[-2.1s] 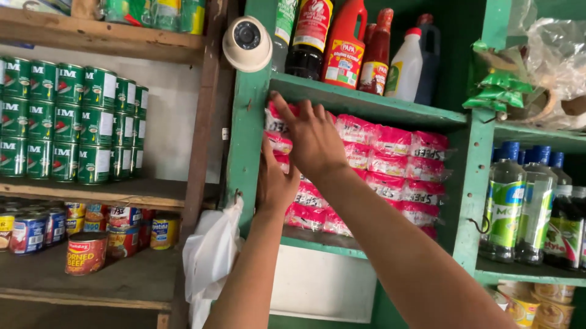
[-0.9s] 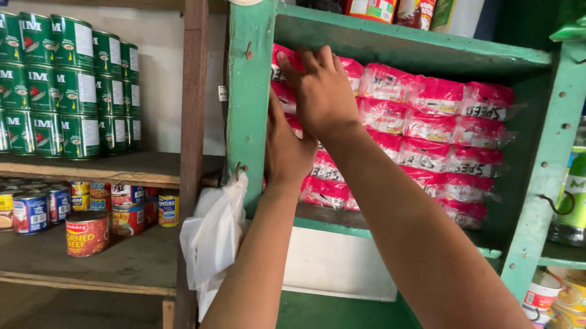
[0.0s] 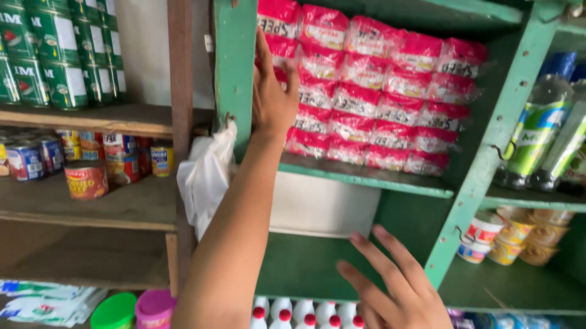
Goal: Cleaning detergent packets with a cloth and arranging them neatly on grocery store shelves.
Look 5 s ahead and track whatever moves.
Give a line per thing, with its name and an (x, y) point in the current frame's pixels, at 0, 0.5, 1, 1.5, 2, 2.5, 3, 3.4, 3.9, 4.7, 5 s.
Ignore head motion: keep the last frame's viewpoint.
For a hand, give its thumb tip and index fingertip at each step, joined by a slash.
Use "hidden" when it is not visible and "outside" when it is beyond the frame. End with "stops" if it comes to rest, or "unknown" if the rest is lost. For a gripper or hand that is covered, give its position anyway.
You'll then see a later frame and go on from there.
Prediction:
left hand: (290, 64)/(256, 29) (349, 221)/(320, 177) outside outside outside outside outside outside outside outside outside
right hand: (368, 289)/(348, 269) outside outside outside outside outside outside outside outside outside outside

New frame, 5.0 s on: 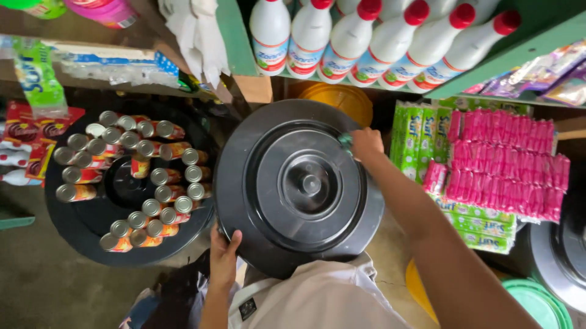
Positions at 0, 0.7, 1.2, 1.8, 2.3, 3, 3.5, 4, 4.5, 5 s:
green cloth: (346, 141) (216, 193) (348, 98) (304, 100) (236, 173) (252, 234) (341, 234) (326, 267) (372, 197) (302, 207)
right hand: (354, 146)/(348, 136) (236, 209)/(215, 200) (332, 98)/(337, 93) (313, 104)/(311, 92) (257, 171)/(243, 156) (271, 250)/(254, 238) (350, 249)/(339, 240) (333, 278)/(323, 259) (369, 200)/(370, 188) (299, 211)/(300, 197)

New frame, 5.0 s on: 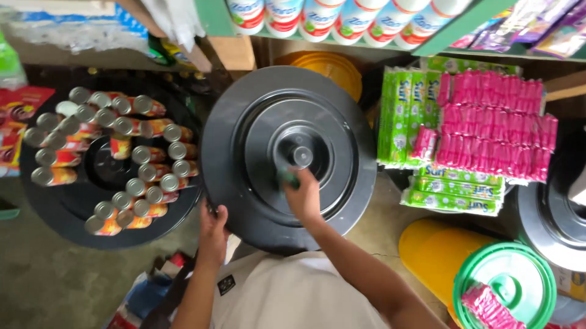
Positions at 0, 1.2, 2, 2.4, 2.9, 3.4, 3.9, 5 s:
green cloth: (288, 178) (282, 147) (315, 155) (363, 126) (320, 124) (279, 165) (334, 140) (235, 126)
left hand: (221, 206)/(214, 189) (218, 202)/(209, 185) (222, 204)/(210, 186) (220, 206)/(207, 187) (221, 207)/(208, 188) (216, 203)/(205, 183) (220, 206)/(205, 184) (236, 212)/(210, 180)
right hand: (287, 185)/(287, 171) (295, 157)/(279, 150) (321, 163)/(314, 152) (347, 136)/(356, 126) (323, 138)/(320, 124) (295, 186)/(275, 171) (341, 152)/(334, 140) (254, 147)/(231, 132)

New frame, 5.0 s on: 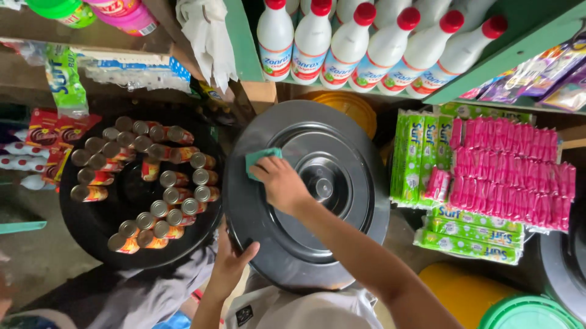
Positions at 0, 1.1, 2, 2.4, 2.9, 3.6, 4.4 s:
green cloth: (262, 161) (290, 266) (272, 213) (351, 254) (306, 225) (336, 215) (379, 234)
left hand: (255, 241)/(234, 209) (232, 230)/(235, 212) (244, 232)/(242, 213) (242, 238)/(241, 217) (240, 236)/(237, 216) (240, 238)/(240, 218) (252, 239)/(243, 215)
right hand: (277, 181)/(258, 166) (303, 281)/(284, 269) (270, 233)/(267, 213) (348, 264)/(344, 251) (316, 239)/(307, 222) (339, 221)/(343, 206) (378, 225)/(386, 221)

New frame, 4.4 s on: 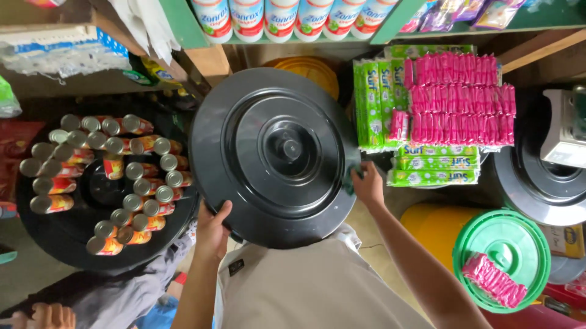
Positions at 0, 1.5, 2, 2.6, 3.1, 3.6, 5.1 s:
green cloth: (353, 178) (335, 95) (339, 130) (335, 71) (345, 59) (342, 97) (320, 85)
left hand: (230, 202)/(217, 183) (240, 207)/(226, 195) (240, 203)/(224, 191) (249, 198)/(228, 185) (249, 191)/(229, 178) (249, 189)/(233, 179) (245, 200)/(224, 186)
right hand: (351, 170)/(358, 165) (340, 97)/(336, 90) (336, 127)/(335, 122) (338, 63)/(338, 56) (343, 70)/(340, 61) (353, 94)/(350, 84) (332, 83)/(330, 73)

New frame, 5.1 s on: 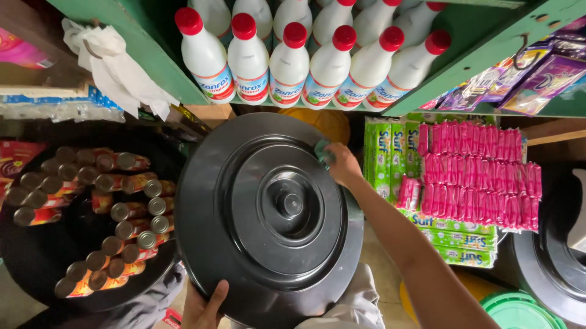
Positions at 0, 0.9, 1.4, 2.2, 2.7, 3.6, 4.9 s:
green cloth: (324, 153) (355, 271) outside outside outside outside (403, 271)
left hand: (223, 284)/(205, 260) (215, 270)/(200, 255) outside/(294, 324) outside outside outside (395, 276)/(375, 245)
right hand: (337, 151)/(337, 142) (385, 270)/(363, 255) outside outside outside outside (425, 260)/(421, 237)

